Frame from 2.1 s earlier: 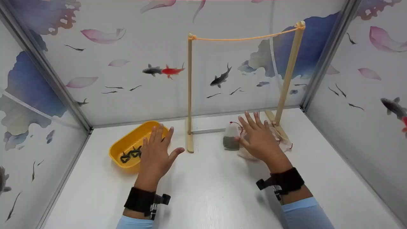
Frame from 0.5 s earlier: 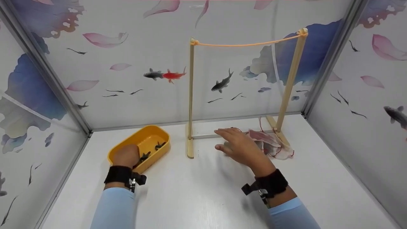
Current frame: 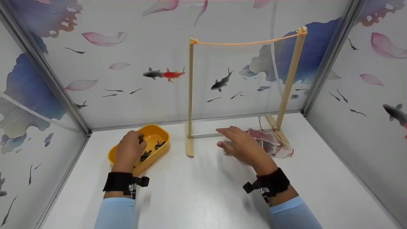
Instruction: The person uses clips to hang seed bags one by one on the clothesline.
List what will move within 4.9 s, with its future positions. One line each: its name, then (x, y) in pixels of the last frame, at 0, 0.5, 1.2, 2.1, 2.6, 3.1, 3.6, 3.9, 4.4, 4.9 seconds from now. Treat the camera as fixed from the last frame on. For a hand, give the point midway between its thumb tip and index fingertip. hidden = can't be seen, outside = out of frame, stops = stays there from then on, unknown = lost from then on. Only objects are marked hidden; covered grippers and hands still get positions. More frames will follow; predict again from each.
dark green clip: (141, 138) (203, 142) (211, 146) (233, 123) (235, 122) (234, 122) (235, 122) (231, 116) (225, 50) (215, 40)
mesh bag of green seeds: (232, 143) (232, 143) (232, 143) (232, 143) (233, 143) (226, 149) (218, 141) (208, 123) (202, 78) (205, 67)
left hand: (151, 140) (203, 140) (211, 145) (221, 147) (235, 147) (220, 143) (218, 134) (210, 113) (202, 67) (205, 52)
right hand: (220, 138) (216, 138) (216, 144) (240, 125) (242, 124) (242, 124) (242, 124) (240, 115) (234, 52) (224, 37)

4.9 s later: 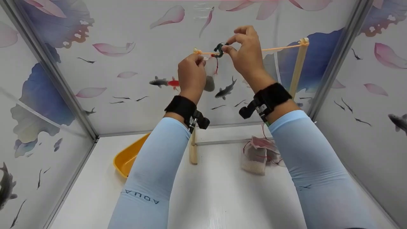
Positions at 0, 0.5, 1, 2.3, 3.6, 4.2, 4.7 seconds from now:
dark green clip: (219, 50) (218, 56) (220, 66) (221, 73) stops
dark green clip: hidden hidden hidden hidden (146, 160) (180, 143) (207, 147)
mesh bag of green seeds: (209, 76) (213, 77) (215, 87) (219, 95) stops
mesh bag of white seeds: (254, 162) (254, 162) (254, 162) (248, 164) (214, 169) stops
mesh bag of brown seeds: (261, 149) (261, 149) (261, 149) (248, 150) (221, 156) stops
mesh bag of red seeds: (261, 143) (261, 143) (261, 143) (249, 143) (219, 147) stops
mesh bag of black seeds: (272, 156) (272, 156) (272, 156) hidden (235, 159) (239, 156) (239, 156)
left hand: (209, 62) (210, 62) (213, 73) (157, 148) (152, 163) (184, 145) (209, 149)
right hand: (228, 48) (224, 52) (225, 63) (252, 149) (227, 142) (225, 139) (212, 147)

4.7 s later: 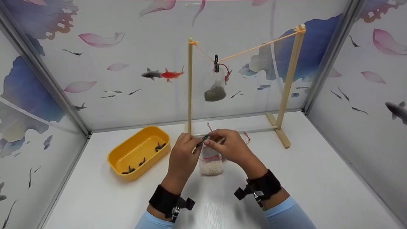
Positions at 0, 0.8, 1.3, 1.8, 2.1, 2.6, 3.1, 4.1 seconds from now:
dark green clip: (203, 141) (223, 124) (234, 119) (234, 119) (235, 118) (232, 92) (216, 44) (209, 61)
mesh bag of white seeds: (211, 163) (211, 163) (212, 162) (211, 161) (207, 155) (192, 110) (197, 80) (203, 82)
left hand: (205, 142) (202, 146) (207, 151) (206, 149) (205, 140) (192, 100) (198, 64) (206, 66)
right hand: (209, 140) (232, 123) (244, 119) (243, 119) (245, 118) (242, 91) (226, 41) (214, 60)

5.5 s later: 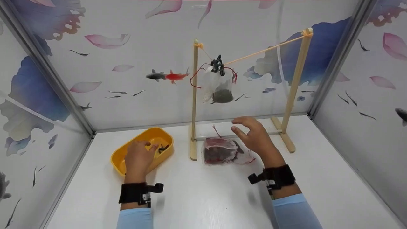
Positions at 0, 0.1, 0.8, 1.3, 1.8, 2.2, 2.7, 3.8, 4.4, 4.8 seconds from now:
dark green clip: hidden hidden hidden hidden hidden hidden (164, 133) (210, 139) (232, 126) (232, 127)
left hand: (158, 145) (156, 148) (155, 158) (145, 163) (148, 164) (148, 163) (169, 134) (212, 143) (232, 160) (231, 153)
right hand: (234, 127) (227, 131) (198, 158) (200, 157) (201, 156) (202, 154) (212, 143) (212, 141) (236, 124) (237, 124)

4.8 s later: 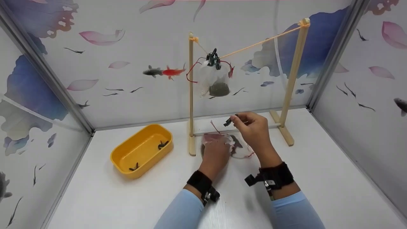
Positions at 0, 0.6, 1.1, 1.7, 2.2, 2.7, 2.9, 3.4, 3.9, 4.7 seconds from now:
dark green clip: (229, 121) (233, 119) (232, 118) (233, 73) (216, 43) (218, 47) (216, 51) (222, 57) stops
mesh bag of brown seeds: (214, 143) (215, 148) (207, 142) (179, 94) (204, 76) (208, 76) (208, 77) (215, 82) (213, 86) (213, 86)
left hand: (230, 147) (221, 140) (202, 129) (176, 81) (205, 58) (207, 57) (209, 57) (219, 64) (207, 86) (162, 142)
right hand: (234, 118) (238, 116) (238, 116) (241, 72) (225, 39) (223, 41) (222, 45) (225, 54) (243, 61) (222, 125)

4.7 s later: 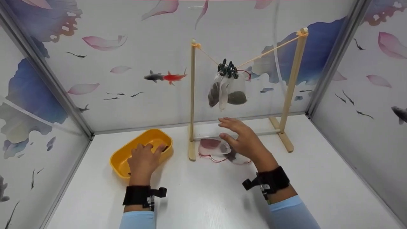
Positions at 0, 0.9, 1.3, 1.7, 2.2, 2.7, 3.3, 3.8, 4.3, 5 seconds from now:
dark green clip: (130, 174) hidden hidden (148, 147) (207, 140) (210, 138) (212, 141) (216, 141) (212, 142) (222, 133)
left hand: (162, 147) (158, 165) (151, 162) (155, 148) (203, 140) (211, 143) (213, 143) (215, 145) (217, 147) (220, 146)
right hand: (222, 130) (196, 161) (199, 158) (204, 150) (211, 142) (215, 137) (212, 146) (215, 146) (216, 142) (229, 133)

